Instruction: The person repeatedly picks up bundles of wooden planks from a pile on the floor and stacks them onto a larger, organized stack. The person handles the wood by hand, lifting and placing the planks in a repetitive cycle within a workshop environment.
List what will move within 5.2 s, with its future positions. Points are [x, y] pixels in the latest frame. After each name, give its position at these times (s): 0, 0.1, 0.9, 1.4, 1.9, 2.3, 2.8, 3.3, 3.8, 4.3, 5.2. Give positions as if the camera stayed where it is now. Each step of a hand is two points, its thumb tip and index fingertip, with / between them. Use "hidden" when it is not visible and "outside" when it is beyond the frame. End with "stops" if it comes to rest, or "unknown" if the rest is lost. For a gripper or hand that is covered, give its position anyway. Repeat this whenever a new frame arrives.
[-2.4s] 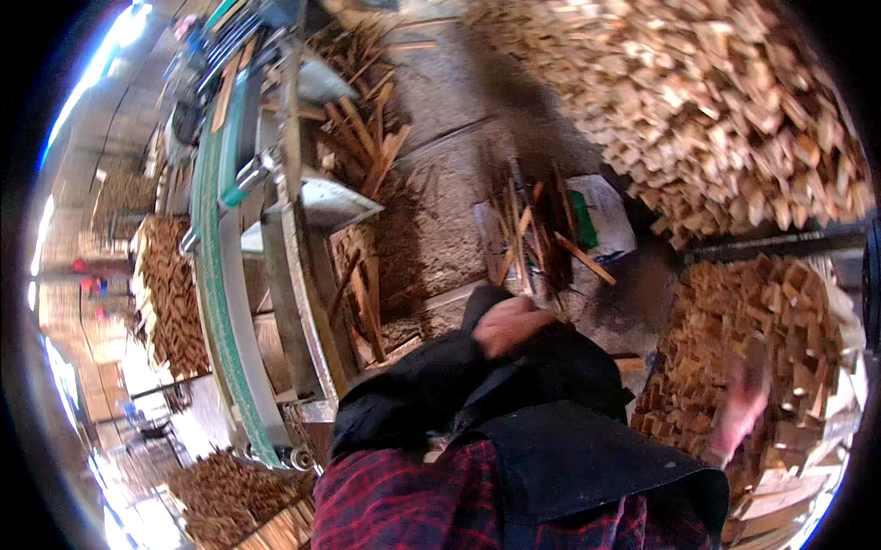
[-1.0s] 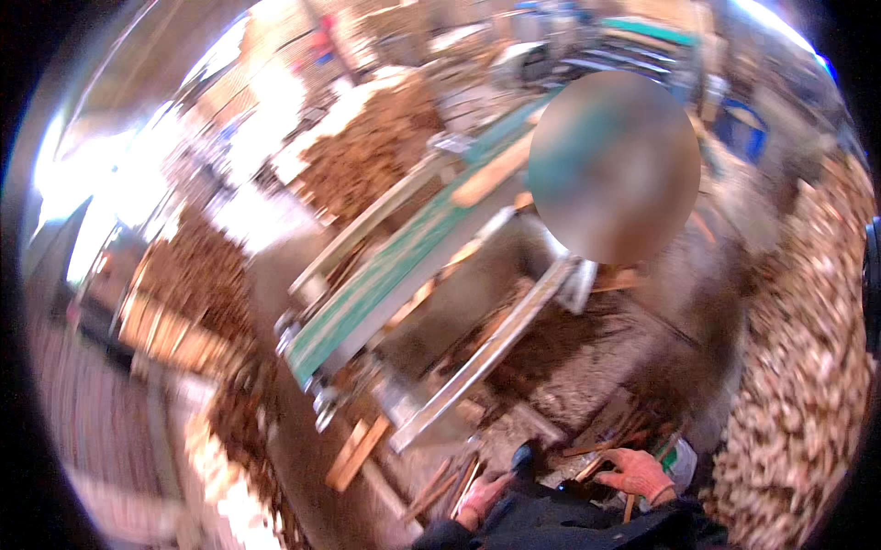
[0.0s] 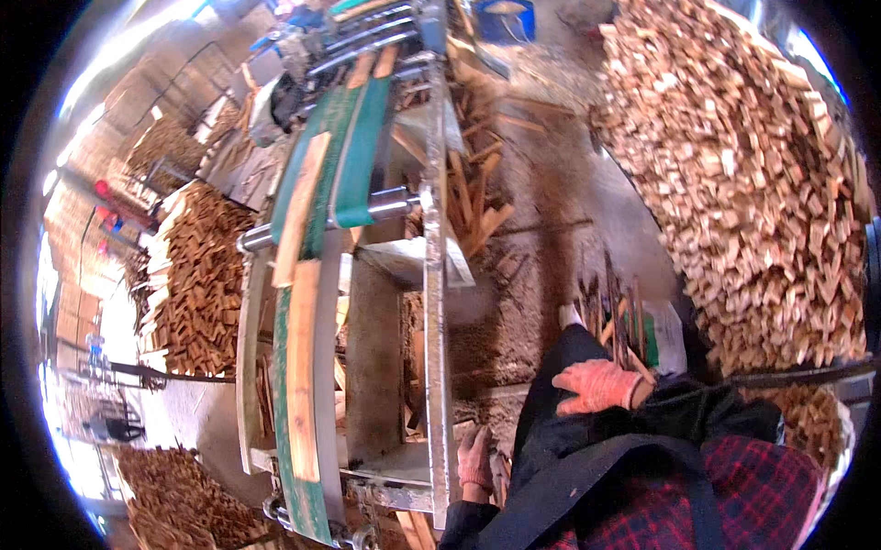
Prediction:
wooden plank: [385, 62] [385, 62] [385, 62] [385, 62] [385, 62] [454, 91] [575, 172] [548, 199] stops
wide wooden plank: hidden hidden [402, 143] [402, 143] [402, 143] [402, 143] [402, 143] [402, 143] [402, 143] [413, 149] [497, 209]
left hand: [484, 434]/[483, 429] [490, 425]/[487, 418] [532, 248]/[531, 260] [501, 152]/[493, 162] [471, 118]/[447, 101] [453, 115]/[437, 116] [547, 132]/[546, 141] [553, 200]/[550, 212] [504, 195]/[502, 203] [426, 149]/[422, 157] [503, 226]/[492, 236]
right hand: [561, 412]/[563, 387] [563, 402]/[565, 379] [603, 217]/[607, 215] [570, 180]/[574, 180] [580, 166]/[580, 166] [594, 170]/[594, 173] [557, 134]/[547, 148] [594, 180]/[592, 190] [590, 213]/[587, 219] [589, 219]/[587, 226] [603, 201]/[603, 210]

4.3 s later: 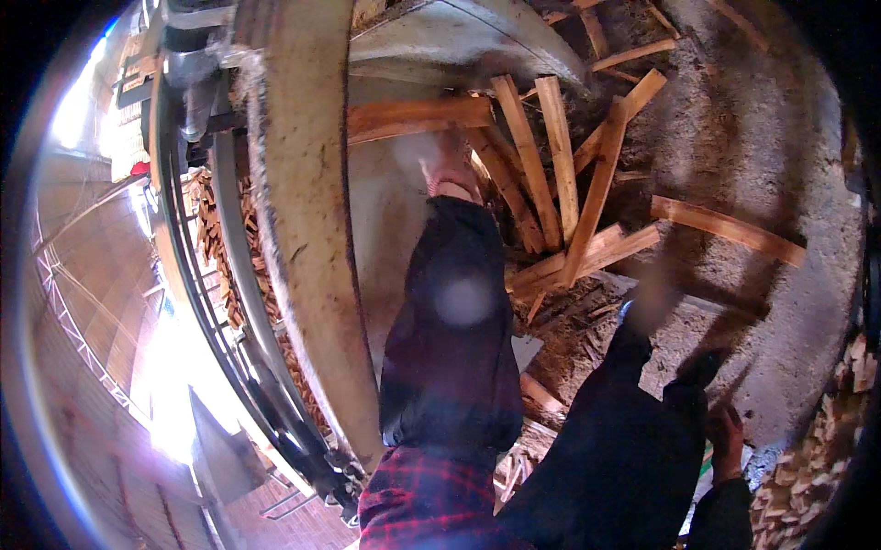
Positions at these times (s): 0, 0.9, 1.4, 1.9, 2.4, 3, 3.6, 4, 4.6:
wide wooden plank: [417, 115] [585, 321] [527, 508] [522, 533] [533, 546] outside outside outside outside
left hand: [442, 121]/[446, 123] [573, 373]/[557, 359] [525, 532]/[514, 534] [527, 548]/[525, 549] outside outside outside outside outside
right hand: [724, 410]/[718, 404] [757, 424]/[753, 413] [749, 417]/[745, 408] [745, 398]/[743, 388] [737, 391]/[739, 374] [692, 457]/[703, 443] [496, 496]/[509, 487] [477, 513]/[485, 506] [468, 524]/[482, 511]

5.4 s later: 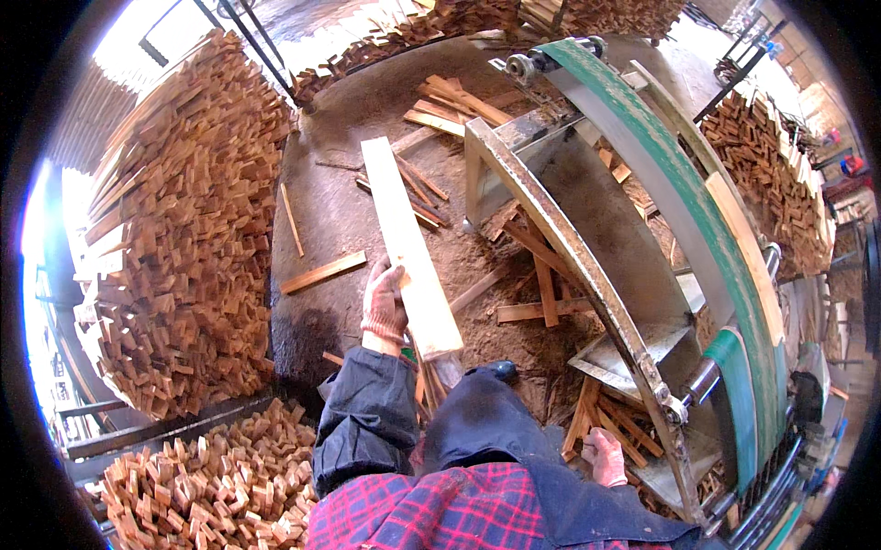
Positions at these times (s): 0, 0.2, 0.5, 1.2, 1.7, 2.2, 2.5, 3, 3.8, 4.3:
wooden plank: [538, 477] [538, 477] [538, 477] [538, 477] [538, 477] [541, 475] [554, 482] [561, 476] [518, 502] [540, 496]
wide wooden plank: [410, 245] [403, 214] [406, 77] hidden hidden hidden hidden hidden hidden hidden
wooden plank: hidden hidden hidden [598, 425] [598, 425] [604, 421] [575, 432] [539, 457] [536, 441] [458, 476]
left hand: [400, 271]/[404, 252] [393, 217]/[403, 212] [414, 153]/[414, 146] [543, 413]/[537, 408] [560, 436]/[569, 419] [583, 407]/[598, 399] [554, 443]/[555, 433] [525, 469]/[534, 456] [531, 469]/[530, 468] [513, 499]/[505, 497]
right hand: [598, 433]/[591, 431] [596, 439]/[591, 436] [581, 447]/[575, 444] [531, 516]/[518, 511] [503, 490]/[500, 491] [515, 484]/[520, 489] [529, 486]/[527, 482] [543, 474]/[540, 464] [511, 499]/[510, 489] [516, 499]/[515, 490]

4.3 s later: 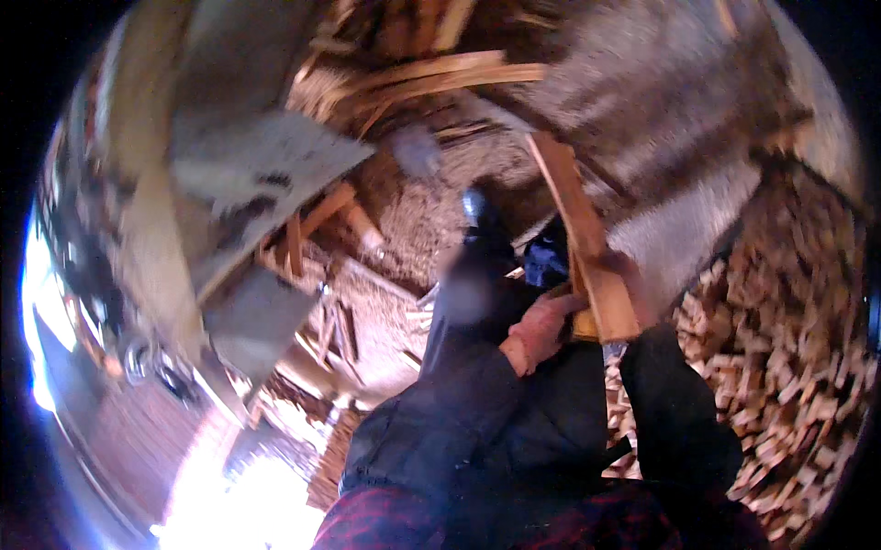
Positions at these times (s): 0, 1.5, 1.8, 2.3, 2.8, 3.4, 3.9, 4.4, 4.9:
wooden plank: [585, 236] [465, 284] [474, 279] [475, 281] [542, 235] [611, 122] [590, 110] [603, 122] [562, 99]
wooden plank: [581, 309] [460, 307] [441, 282] [363, 240] [363, 240] hidden hidden hidden hidden
bundle of wooden planks: [427, 80] [427, 80] [427, 80] [427, 80] [427, 80] [427, 80] [507, 88] [565, 103] [535, 86]
left hand: [586, 298]/[594, 288] [420, 409]/[413, 382] [400, 398]/[392, 370] [398, 333]/[402, 313] [547, 284]/[552, 263] [469, 97]/[454, 52] [504, 108]/[500, 68] [572, 74]/[562, 67] [554, 90]/[541, 81]
right hand: [609, 255]/[587, 258] [481, 312]/[477, 259] [485, 309]/[499, 258] [501, 296]/[520, 268] [534, 311]/[544, 272] [590, 162]/[594, 158] [569, 150]/[583, 146] [594, 146]/[593, 143] [565, 137]/[571, 130]

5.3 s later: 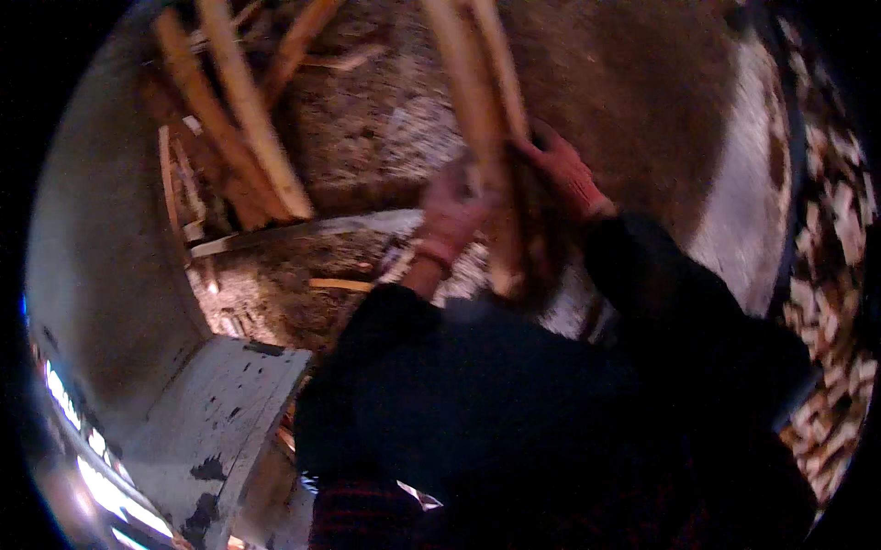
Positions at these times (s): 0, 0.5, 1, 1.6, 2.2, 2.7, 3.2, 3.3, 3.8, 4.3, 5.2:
wooden plank: [512, 103] [497, 58] [518, 46] [518, 46] [518, 46] [518, 46] [518, 46] [518, 46] [518, 46] hidden hidden
bundle of wooden planks: [489, 137] [491, 109] [500, 121] [508, 93] [508, 100] [510, 101] [503, 101] [519, 97] [515, 114] [488, 109] [480, 119]
wooden plank: [251, 110] [238, 60] [449, 82] [433, 134] [433, 134] [433, 134] [433, 134] [433, 134] [433, 134] hidden hidden
wooden plank: [218, 121] [218, 121] [218, 121] [199, 92] [356, 116] stops
pair of wooden planks: [204, 151] [204, 151] [204, 151] [204, 151] [221, 125] [229, 130] [232, 141] [250, 143] [346, 207] [435, 110] [440, 114]
wooden plank: [296, 44] [296, 44] [296, 44] [296, 44] [296, 44] [296, 44] [296, 44] [296, 44] [296, 44] [296, 44] [357, 130]
left hand: [497, 190]/[473, 157] [289, 132]/[254, 135] [497, 155]/[451, 130] [275, 148]/[247, 154] [298, 148]/[262, 161] [275, 184]/[244, 197] [284, 184]/[275, 191] [288, 184]/[289, 183] [419, 320]/[391, 304] [501, 264]/[480, 221] [386, 221]/[344, 198]
right hand: [511, 144]/[523, 127] [485, 164]/[540, 109] [524, 128]/[546, 90] [501, 139]/[523, 81] [517, 130]/[535, 90] [516, 128]/[531, 82] [509, 122]/[525, 73] [525, 122]/[542, 77] [517, 127]/[543, 82] [491, 120]/[522, 76] [480, 148]/[520, 86]

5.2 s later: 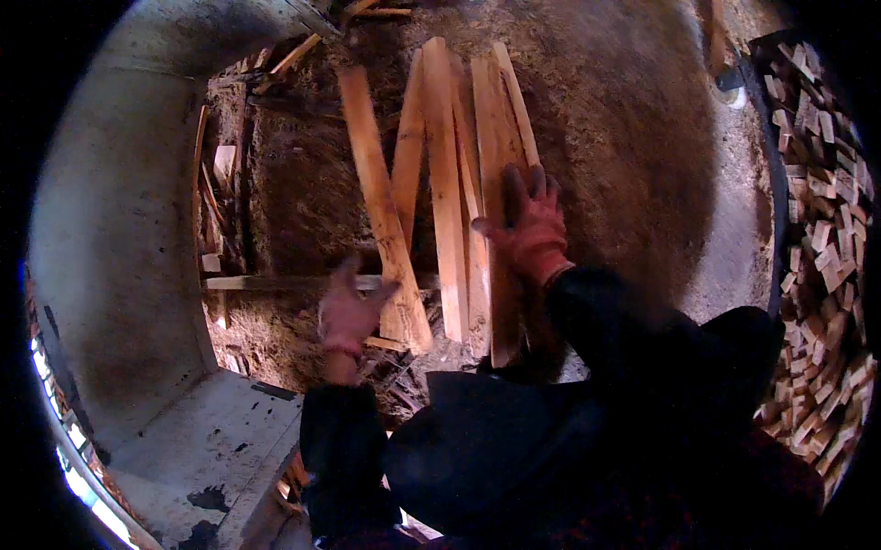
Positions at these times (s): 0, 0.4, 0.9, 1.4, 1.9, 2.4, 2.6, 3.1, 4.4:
bundle of wooden planks: [485, 199] [487, 210] [488, 202] [505, 68] [560, 70] hidden hidden hidden hidden
left hand: [398, 290]/[358, 266] [449, 209]/[433, 209] [463, 217]/[466, 212] [525, 192]/[488, 134] [537, 223]/[530, 180] unknown
right hand: [482, 225]/[517, 167] [547, 189]/[532, 195] [542, 205]/[523, 219] [584, 196]/[556, 146] [593, 214]/[569, 154] unknown

